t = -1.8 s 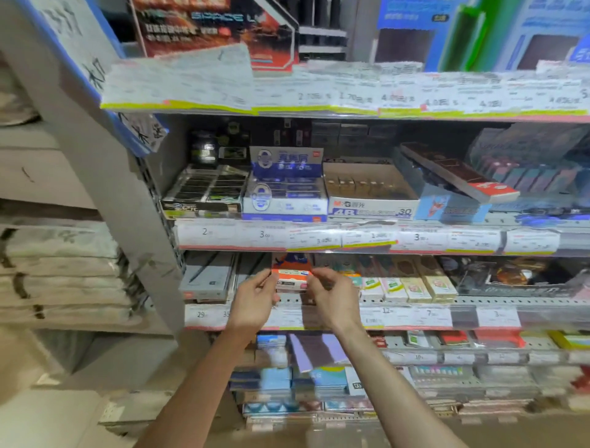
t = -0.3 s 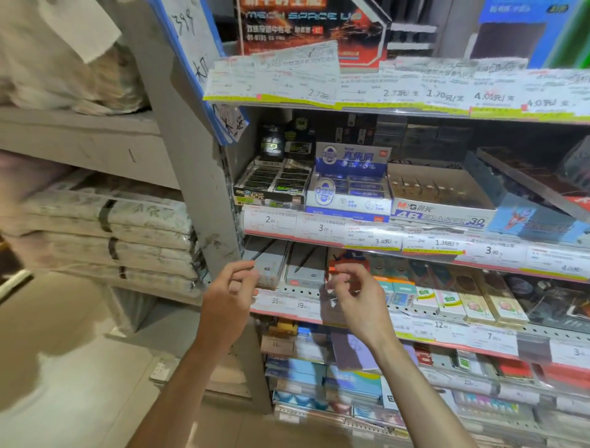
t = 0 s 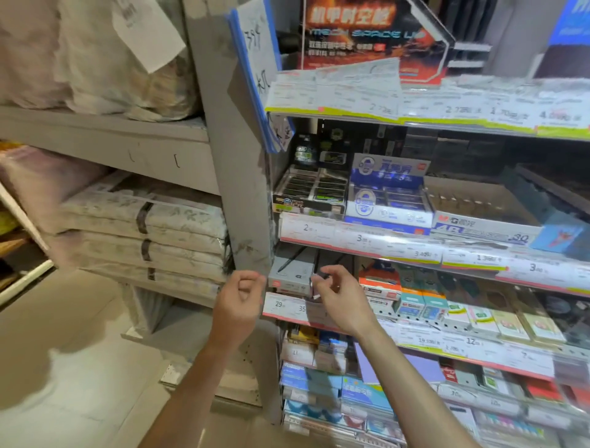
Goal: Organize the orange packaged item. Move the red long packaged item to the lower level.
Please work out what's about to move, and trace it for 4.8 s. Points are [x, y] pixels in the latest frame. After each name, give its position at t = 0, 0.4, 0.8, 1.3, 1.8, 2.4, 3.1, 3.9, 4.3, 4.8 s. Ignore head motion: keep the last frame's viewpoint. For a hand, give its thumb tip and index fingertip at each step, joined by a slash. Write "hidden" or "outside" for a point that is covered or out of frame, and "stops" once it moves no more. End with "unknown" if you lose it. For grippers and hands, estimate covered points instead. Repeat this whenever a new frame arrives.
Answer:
long red pencil box: [558, 192] [558, 192] [558, 192] [558, 192] [558, 192] [558, 192] [558, 192] outside outside [577, 447]
left hand: [262, 280]/[259, 280] [276, 277]/[276, 273] [316, 280]/[314, 272] [333, 291]/[326, 267] [330, 287]/[322, 268] [359, 320]/[360, 301] [576, 341]/[580, 325] outside/[564, 209] outside [568, 441]/[527, 411]
right hand: [314, 274]/[320, 269] [308, 277]/[317, 268] [349, 282]/[353, 276] [372, 296]/[381, 280] [373, 297]/[372, 279] [441, 346]/[444, 333] outside outside outside outside

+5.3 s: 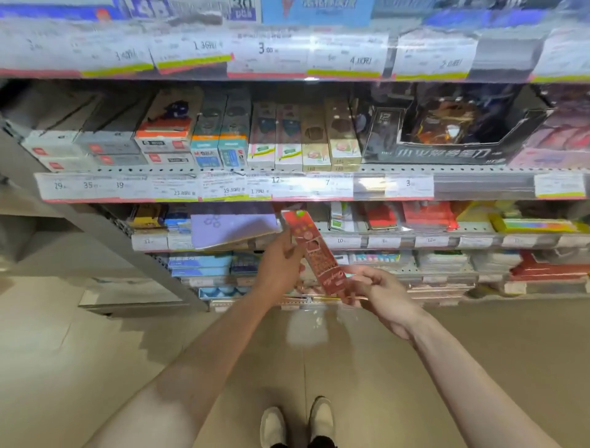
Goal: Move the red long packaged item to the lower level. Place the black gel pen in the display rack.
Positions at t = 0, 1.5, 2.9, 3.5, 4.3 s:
long red pencil box: [315, 251] [297, 210] [324, 213] stops
black gel pen: [502, 5] [502, 5] [502, 5] [495, 3] outside
left hand: [306, 241]/[307, 229] [282, 199]/[263, 211] [548, 118]/[553, 109] outside outside
right hand: [346, 287]/[338, 276] [295, 225]/[301, 216] outside outside outside

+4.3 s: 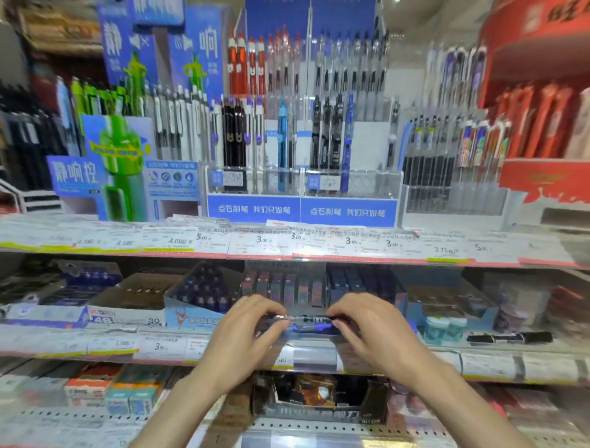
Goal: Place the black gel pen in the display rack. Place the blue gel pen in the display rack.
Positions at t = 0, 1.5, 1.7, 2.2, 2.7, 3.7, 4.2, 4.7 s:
black gel pen: [302, 318] [330, 117] [332, 121] [338, 134] stops
blue gel pen: [304, 328] [304, 328] [304, 328] [304, 328] [304, 328] [300, 329] [300, 328] [291, 320]
left hand: [289, 322]/[288, 318] [308, 169]/[311, 163] [306, 169]/[311, 162] [305, 167]/[309, 163] [267, 221]/[269, 210] [277, 330]/[277, 331] [277, 325]/[277, 325] [263, 319]/[267, 313]
right hand: [334, 319]/[325, 314] [330, 115]/[339, 86] [325, 124]/[341, 74] [323, 137]/[330, 85] [341, 194]/[339, 185] [329, 327]/[326, 326] [326, 326]/[325, 328] [327, 326]/[317, 318]

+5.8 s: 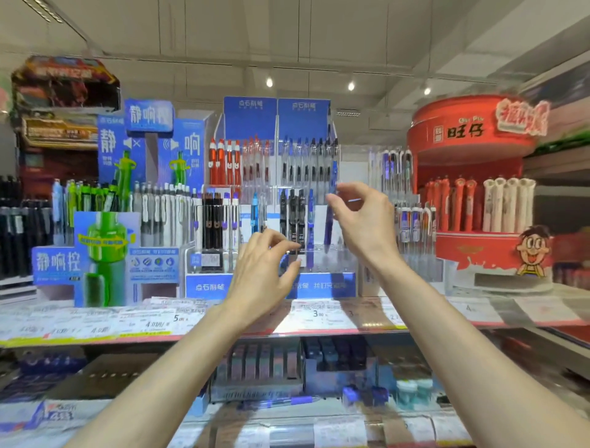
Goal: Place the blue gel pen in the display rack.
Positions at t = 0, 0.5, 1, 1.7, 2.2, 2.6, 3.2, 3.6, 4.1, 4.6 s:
blue gel pen: [330, 208] [322, 222] [319, 223] [319, 229] stops
blue gel pen: [278, 402] [278, 402] [278, 402] [278, 402] [278, 402] [272, 406] [271, 394] [259, 386] [290, 286] [348, 201]
left hand: [299, 259]/[299, 244] [292, 263]/[297, 247] [293, 264]/[296, 246] [232, 335]/[237, 323] [245, 407]/[250, 397] [248, 392]/[254, 402] [255, 396]/[258, 390] [245, 385]/[248, 380] [282, 283]/[282, 280] [307, 262]/[304, 244]
right hand: [330, 191]/[335, 182] [325, 213]/[329, 202] [320, 228]/[322, 216] [318, 304]/[313, 295] [311, 393]/[307, 391] [300, 401]/[303, 404] [298, 387]/[297, 384] [286, 388]/[278, 376] [296, 298]/[296, 285] [343, 193]/[348, 186]

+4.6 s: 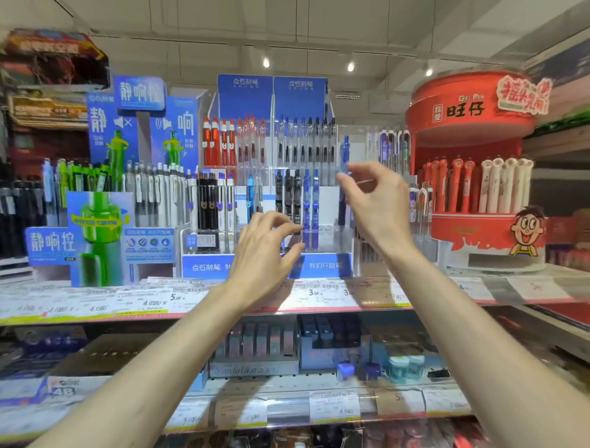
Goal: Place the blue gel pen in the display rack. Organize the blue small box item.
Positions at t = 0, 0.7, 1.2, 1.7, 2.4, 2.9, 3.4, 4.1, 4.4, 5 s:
blue gel pen: [344, 180] [324, 205] [323, 212] stops
small blue box: [346, 371] [346, 371] [346, 371] [346, 371] [346, 371] [346, 371] [345, 374] [339, 332] stops
left hand: [302, 242]/[300, 225] [296, 245]/[298, 228] [294, 267]/[293, 246] [256, 393]/[261, 379] [361, 379]/[362, 368] [330, 371]/[328, 359] [315, 353]/[316, 332] stops
right hand: [338, 171]/[344, 164] [321, 208]/[328, 202] [331, 223]/[335, 210] [352, 395]/[345, 388] [432, 376]/[425, 368] [398, 359]/[390, 352] [345, 371]/[336, 359] [347, 330]/[338, 323] [344, 331]/[336, 327] [343, 339]/[336, 336]

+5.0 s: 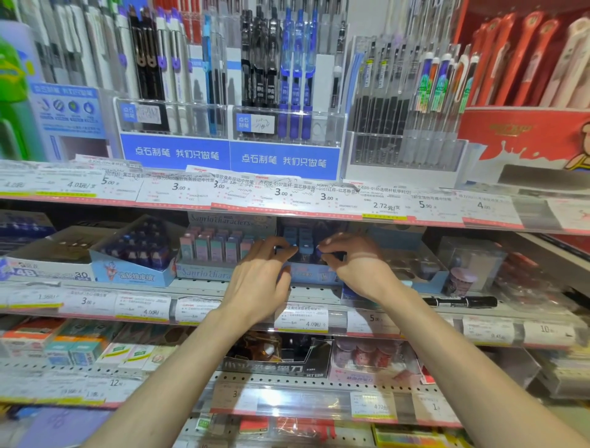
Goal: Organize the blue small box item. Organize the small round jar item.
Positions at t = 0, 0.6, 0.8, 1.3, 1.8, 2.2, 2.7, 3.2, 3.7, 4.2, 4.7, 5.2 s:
small blue box: [349, 293] [350, 291] [349, 291] [340, 244] [340, 250] [341, 253] [343, 253] [343, 253] [343, 253] hidden hidden hidden
small round teal jar: [401, 290] [401, 290] [401, 290] [401, 290] [401, 290] [401, 290] [401, 290] [401, 290] [401, 290] [401, 290] [395, 259] [388, 267]
left hand: [286, 267]/[294, 246] [297, 269]/[304, 250] [296, 270]/[300, 257] [295, 271]/[291, 270] [295, 271]/[292, 268] [296, 271]/[303, 250] [300, 275]/[297, 264] [360, 308]/[358, 290] [391, 298]/[389, 280] [357, 272]/[361, 252] stops
right hand: [324, 256]/[317, 251] [344, 287]/[344, 281] [351, 288]/[343, 281] [345, 241]/[340, 232] [345, 245]/[335, 249] [344, 258]/[340, 254] [356, 269]/[358, 253] [459, 316]/[452, 303] [474, 302]/[466, 294] [405, 286]/[393, 269] [401, 259]/[391, 248] [395, 268]/[383, 258]

